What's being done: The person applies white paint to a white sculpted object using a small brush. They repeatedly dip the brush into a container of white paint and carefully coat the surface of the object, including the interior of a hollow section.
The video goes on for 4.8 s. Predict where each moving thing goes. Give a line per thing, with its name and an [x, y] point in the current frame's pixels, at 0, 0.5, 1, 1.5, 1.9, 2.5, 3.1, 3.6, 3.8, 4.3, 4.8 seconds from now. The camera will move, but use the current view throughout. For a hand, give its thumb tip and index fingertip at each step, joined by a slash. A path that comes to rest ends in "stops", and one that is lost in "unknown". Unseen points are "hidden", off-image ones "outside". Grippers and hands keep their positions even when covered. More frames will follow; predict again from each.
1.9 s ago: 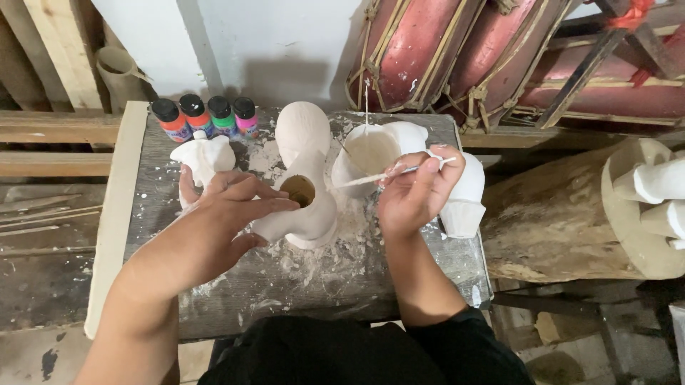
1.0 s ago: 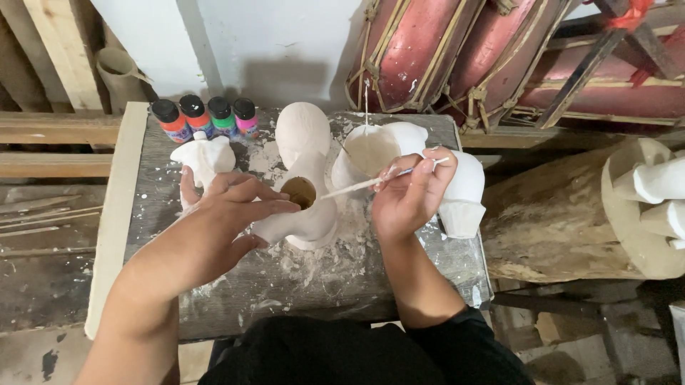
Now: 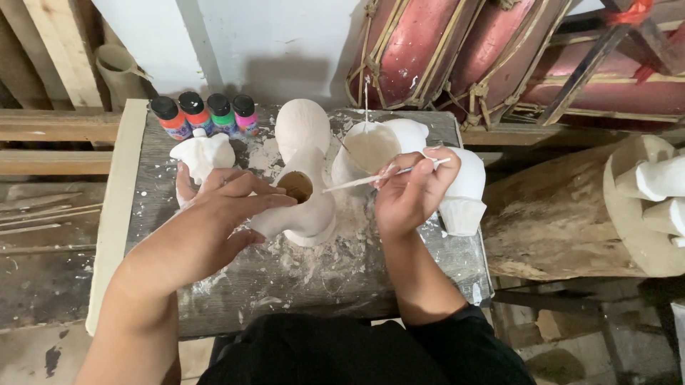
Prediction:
small white paintbrush: [385, 175] [382, 187] [369, 195] [368, 197] [367, 198] [382, 165] [382, 177] [387, 170] [369, 187] [374, 180] [384, 165]
right hand: [427, 163]/[425, 157] [426, 178]/[425, 171] [406, 184]/[407, 175] [405, 189]/[407, 181] [397, 184]/[406, 176] [420, 143]/[418, 142] [418, 164]/[425, 161] [426, 156]/[429, 154] [397, 173]/[404, 169] [407, 162]/[411, 161] [421, 150]/[422, 149]

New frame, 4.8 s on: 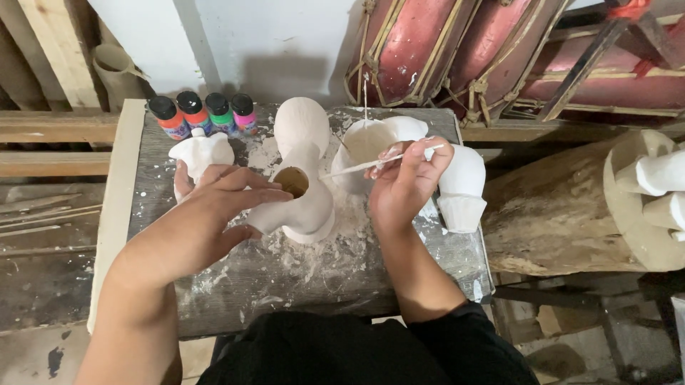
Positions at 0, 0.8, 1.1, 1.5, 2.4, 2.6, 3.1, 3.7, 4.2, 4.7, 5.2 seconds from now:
small white paintbrush: [383, 161] [366, 177] [344, 180] [341, 179] [343, 180] [339, 187] [335, 191] [338, 192] [380, 178] [375, 180] [355, 218]
left hand: [248, 229]/[289, 201] [243, 226]/[286, 197] [245, 228]/[288, 198] [245, 231]/[286, 198] [251, 229]/[289, 199] [254, 231]/[287, 198] [251, 231]/[288, 200] [250, 230]/[287, 200] [241, 229]/[282, 198] [241, 225]/[280, 191] [245, 228]/[280, 192]
right hand: [420, 146]/[420, 145] [410, 143]/[399, 142] [375, 147]/[369, 147] [365, 143]/[363, 147] [362, 145]/[363, 151] [354, 149]/[360, 156] [350, 151]/[359, 169] [353, 146]/[368, 170] [417, 127]/[405, 140] [391, 172]/[408, 162] [360, 218]/[381, 213]

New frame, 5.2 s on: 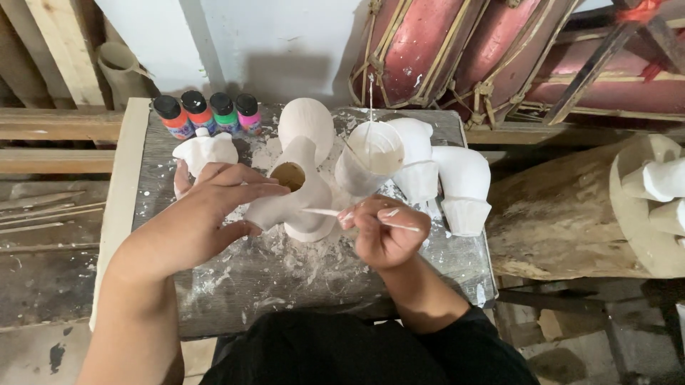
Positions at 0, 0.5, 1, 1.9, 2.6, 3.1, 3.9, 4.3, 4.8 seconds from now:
small white paintbrush: [360, 218] [365, 209] [374, 197] [376, 192] [388, 200] [379, 206] [384, 191] [377, 203] [370, 211]
right hand: [365, 219]/[386, 214] [371, 203]/[394, 206] [380, 191]/[403, 195] [391, 182]/[404, 182] [402, 194]/[415, 195] [393, 199]/[408, 198] [402, 184]/[418, 181] [393, 195]/[407, 196] [381, 207]/[397, 201]

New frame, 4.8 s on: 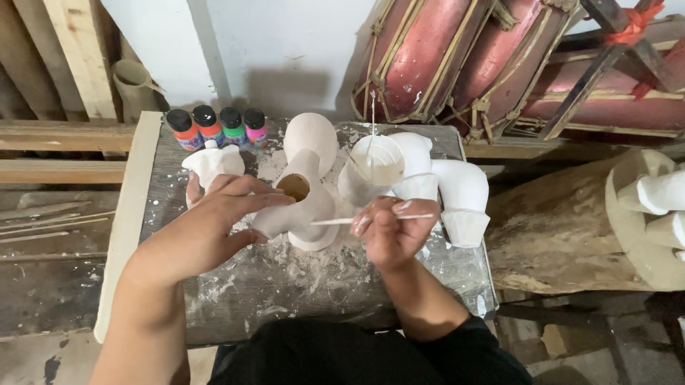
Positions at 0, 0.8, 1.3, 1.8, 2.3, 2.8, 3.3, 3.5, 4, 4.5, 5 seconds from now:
white hollow torso sculpture: [305, 209] [304, 208] [302, 209] [300, 204] [298, 203] [301, 205] [301, 206] [301, 205] [300, 207] [291, 202] [265, 203]
small white paintbrush: [371, 219] [385, 201] [376, 210] [351, 228] [358, 224] [360, 224] [369, 213] [379, 203] [381, 202] [419, 163] [402, 161]
left hand: [256, 233]/[292, 201] [247, 236]/[289, 202] [252, 235]/[288, 201] [256, 235]/[285, 200] [250, 233]/[282, 200] [249, 236]/[285, 200] [249, 236]/[286, 201] [248, 235]/[284, 201] [246, 235]/[284, 201] [240, 234]/[272, 197] [217, 238]/[236, 194]
right hand: [382, 216]/[397, 210] [400, 196]/[416, 196] [391, 203]/[405, 204] [356, 224]/[371, 226] [362, 221]/[375, 218] [368, 221]/[382, 218] [382, 209]/[396, 204] [393, 197]/[408, 197] [397, 197]/[412, 198] [460, 167]/[450, 149] [392, 147]/[383, 138]

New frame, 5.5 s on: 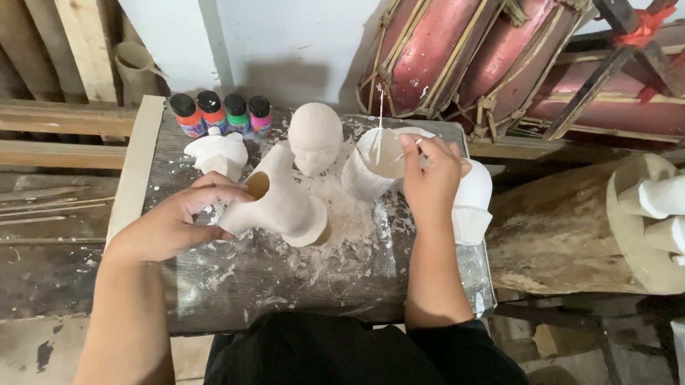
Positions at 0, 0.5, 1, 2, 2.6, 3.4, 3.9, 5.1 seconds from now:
white hollow torso sculpture: [278, 203] [296, 196] [310, 191] [310, 189] [305, 189] stops
small white paintbrush: [412, 153] [405, 163] [411, 162] [437, 149] [363, 217] [368, 216] [369, 213] [377, 202]
left hand: [223, 235]/[252, 204] [247, 229]/[275, 193] [258, 213]/[298, 187] [257, 206]/[291, 172] [259, 206]/[289, 172] [256, 208]/[288, 174] [258, 210]/[288, 174] [254, 211]/[283, 177]
right hand: [405, 140]/[403, 148] [411, 145]/[399, 149] [413, 146]/[403, 146] [511, 152]/[488, 139] [407, 231]/[390, 220] [401, 227]/[387, 224] [406, 226]/[393, 223] [426, 207]/[408, 203]

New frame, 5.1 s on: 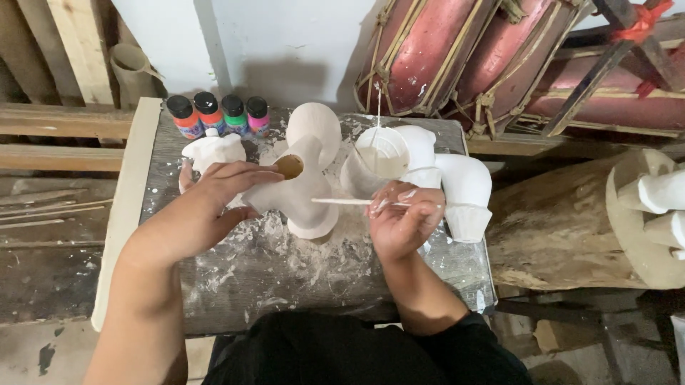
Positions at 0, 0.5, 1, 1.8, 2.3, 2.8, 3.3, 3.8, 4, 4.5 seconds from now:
small white paintbrush: [375, 202] [371, 198] [380, 185] [355, 214] [376, 202] [377, 195] [382, 186] [382, 185] [373, 197] [347, 223]
right hand: [424, 206]/[406, 202] [422, 199]/[404, 198] [430, 186]/[410, 180] [379, 219]/[374, 215] [403, 211]/[400, 205] [406, 200]/[403, 195] [414, 184]/[408, 184] [417, 185]/[410, 180] [406, 194]/[401, 192] [369, 230]/[359, 231]

